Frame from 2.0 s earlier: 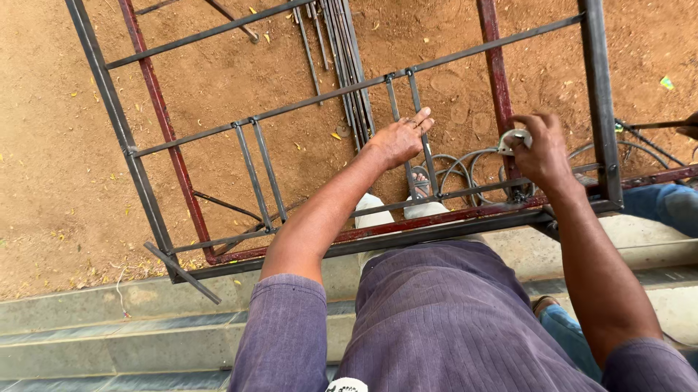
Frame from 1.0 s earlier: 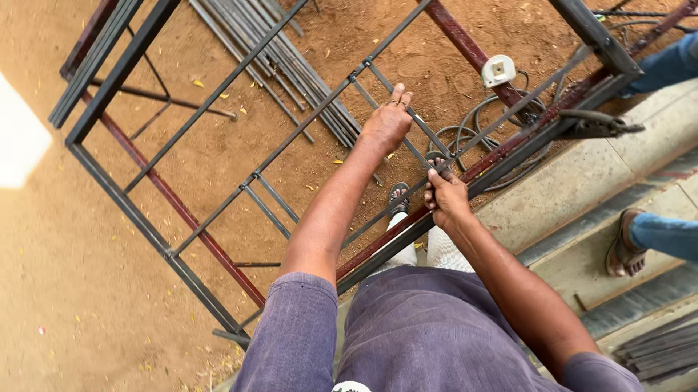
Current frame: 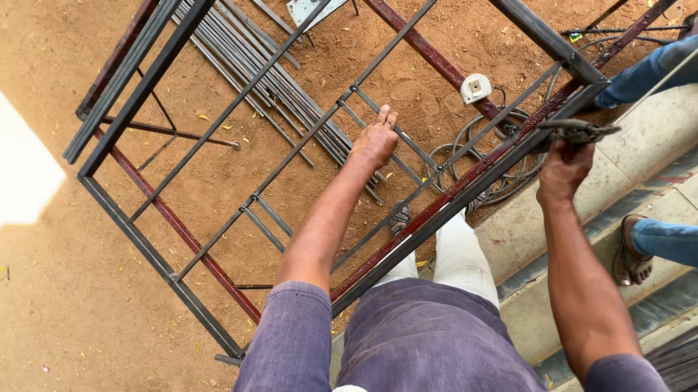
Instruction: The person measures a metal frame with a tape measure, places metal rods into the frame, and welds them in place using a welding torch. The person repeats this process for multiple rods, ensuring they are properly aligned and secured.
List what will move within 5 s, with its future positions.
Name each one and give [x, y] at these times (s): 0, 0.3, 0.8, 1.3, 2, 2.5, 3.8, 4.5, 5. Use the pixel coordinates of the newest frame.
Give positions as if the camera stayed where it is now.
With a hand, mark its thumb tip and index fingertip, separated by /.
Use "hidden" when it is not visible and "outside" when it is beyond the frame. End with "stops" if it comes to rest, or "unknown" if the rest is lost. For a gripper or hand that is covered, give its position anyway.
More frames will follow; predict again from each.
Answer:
black welding electrode holder: [576, 131] [565, 206] [487, 293] [477, 294] [474, 295] [474, 294] [475, 294] [479, 293] [482, 293]
right hand: [557, 142]/[570, 133] [575, 214]/[564, 197] [456, 307]/[505, 269] [448, 311]/[493, 265] [447, 311]/[489, 263] [447, 308]/[490, 262] [451, 310]/[491, 264] stops

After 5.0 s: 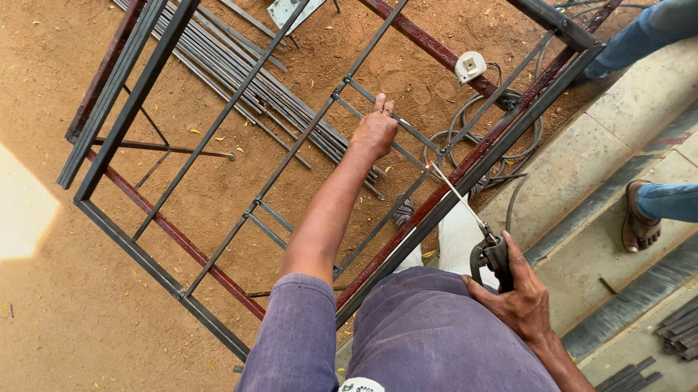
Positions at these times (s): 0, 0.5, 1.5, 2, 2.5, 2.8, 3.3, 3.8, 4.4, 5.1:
white and green tape measure: [470, 66] [470, 66] [470, 66] [470, 66] [470, 66] [466, 82] [431, 152] [477, 80] [480, 90] [468, 71]
black welding electrode holder: [495, 259] [568, 216] [573, 100] [568, 101] [583, 93] stops
left hand: [375, 130]/[382, 131] [387, 136]/[391, 134] [378, 142]/[381, 150] [380, 145]/[387, 142] [404, 156]/[402, 140] [394, 168]/[393, 168] [423, 165]/[433, 175] [382, 179]/[390, 186] [386, 187]/[389, 191] [386, 193]/[390, 197]
right hand: [466, 283]/[505, 232] [535, 218]/[568, 212] [544, 105]/[564, 103] [541, 111]/[570, 111] [467, 94]/[461, 55] [464, 103]/[461, 78] [434, 175]/[422, 158] [476, 93]/[467, 92] [489, 106]/[484, 99] [473, 84]/[469, 83]

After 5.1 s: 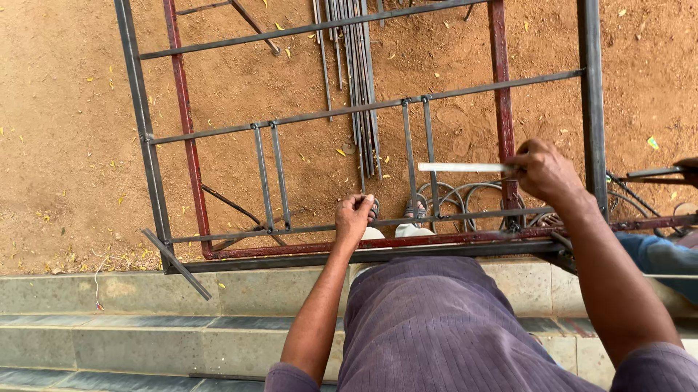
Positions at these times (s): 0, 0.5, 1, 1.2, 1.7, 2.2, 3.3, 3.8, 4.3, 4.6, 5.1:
white and green tape measure: [515, 169] [508, 108] [508, 103] [508, 102] [511, 103] [404, 233] [495, 205] [485, 205] [490, 199] [499, 159] [483, 96]
left hand: [371, 197]/[371, 201] [375, 199]/[372, 203] [378, 200]/[374, 204] [379, 200]/[373, 204] [382, 200]/[377, 202] [406, 222]/[405, 229] [322, 214]/[325, 214] [317, 217]/[320, 217] [317, 217]/[320, 218] [319, 179]/[324, 182] [307, 135]/[312, 138]
right hand: [508, 174]/[506, 169] [498, 115]/[499, 110] [498, 112]/[500, 106] [499, 110]/[501, 105] [500, 110]/[501, 93] [400, 242]/[403, 219] [494, 209]/[496, 198] [484, 208]/[486, 200] [486, 206]/[486, 197] [494, 164]/[495, 160] [481, 111]/[481, 106]

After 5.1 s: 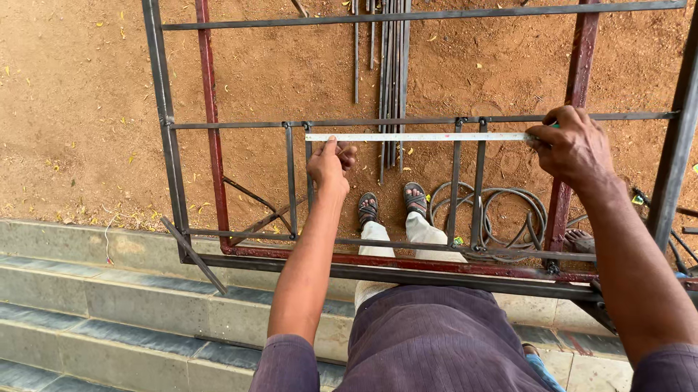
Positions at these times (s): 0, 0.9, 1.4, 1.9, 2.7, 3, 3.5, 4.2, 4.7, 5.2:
white and green tape measure: [541, 134] [544, 132] [546, 134] [541, 168] [445, 300] [458, 309] [474, 304] [607, 271] [604, 236] [579, 273]
left hand: [333, 140]/[338, 144] [340, 138]/[344, 141] [339, 138]/[343, 142] [390, 177]/[392, 183] [394, 280]/[397, 264] [379, 283]/[382, 272] [363, 264]/[368, 253] [387, 264]/[389, 251] [380, 270]/[379, 257] [390, 256]/[389, 240]
right hand: [530, 143]/[532, 138] [535, 139]/[535, 134] [535, 140]/[536, 135] [536, 165]/[528, 159] [426, 301]/[434, 287] [460, 298]/[457, 287] [501, 286]/[488, 280] [686, 265]/[654, 249] [670, 234]/[639, 222] [632, 256]/[613, 251]

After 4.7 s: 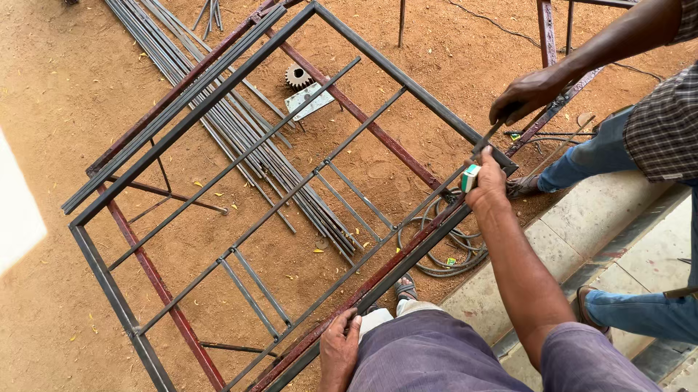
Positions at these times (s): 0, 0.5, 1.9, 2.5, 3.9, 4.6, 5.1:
white and green tape measure: [470, 177] [466, 207] [384, 342] hidden hidden hidden hidden
short steel rod: [487, 136] [480, 164] [189, 363] [143, 386] [204, 287] stops
short steel rod: outside outside outside outside [201, 388] [203, 373] [202, 373]
left hand: [358, 321]/[354, 313] [349, 300]/[344, 291] [246, 311]/[254, 311] [209, 339]/[217, 335] [231, 374]/[240, 378] [233, 363]/[239, 361] [231, 364]/[238, 361]
right hand: [490, 148]/[476, 156] [472, 173]/[465, 179] [358, 319]/[371, 323] [293, 350]/[306, 334] [268, 270]/[273, 265] stops

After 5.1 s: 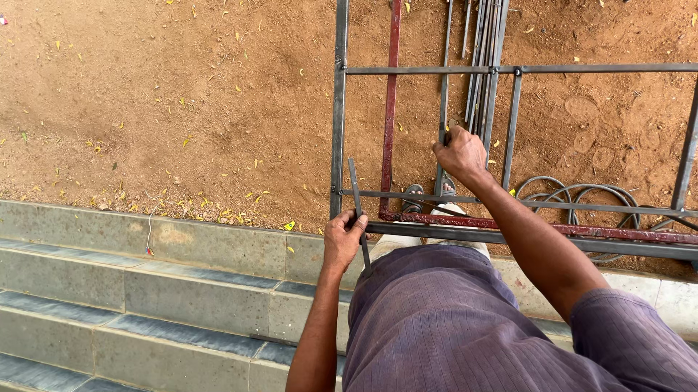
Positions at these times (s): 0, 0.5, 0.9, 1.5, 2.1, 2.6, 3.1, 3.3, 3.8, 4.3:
short steel rod: [360, 215] [362, 212] [358, 207] [362, 208] [371, 206] [367, 221] [359, 237] [357, 236] [361, 227] [372, 222]

